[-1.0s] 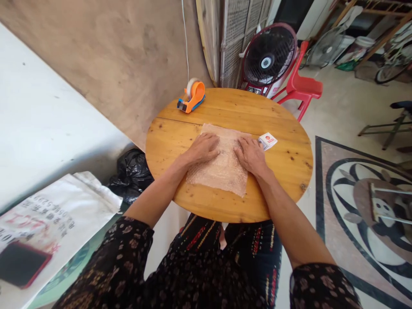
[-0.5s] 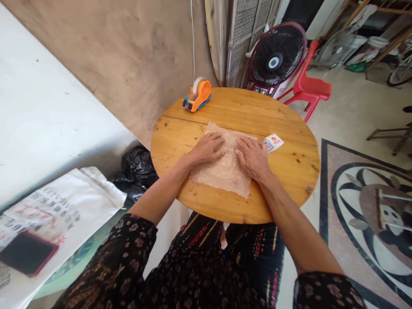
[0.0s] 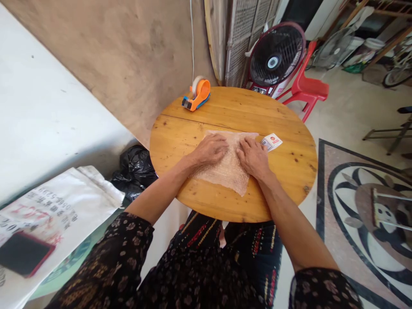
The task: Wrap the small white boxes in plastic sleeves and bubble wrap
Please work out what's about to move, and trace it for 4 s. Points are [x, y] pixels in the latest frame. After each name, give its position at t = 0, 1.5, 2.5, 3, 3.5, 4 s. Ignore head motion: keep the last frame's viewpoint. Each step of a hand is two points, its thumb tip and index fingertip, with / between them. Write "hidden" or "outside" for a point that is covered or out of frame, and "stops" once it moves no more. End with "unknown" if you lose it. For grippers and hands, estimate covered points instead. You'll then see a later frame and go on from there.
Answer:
small white box with red logo: [272, 142] [272, 142] [274, 138] [240, 148] [236, 149] [230, 149]
left hand: [222, 151]/[228, 147] [226, 161]/[226, 147] [226, 162]/[227, 143] [227, 163]/[229, 141] [227, 163]/[232, 139] [227, 163]/[231, 139]
right hand: [239, 149]/[239, 142] [236, 151]/[236, 143] [267, 139]/[278, 133] [236, 156]/[237, 138] [232, 156]/[230, 140] [229, 155]/[228, 140]

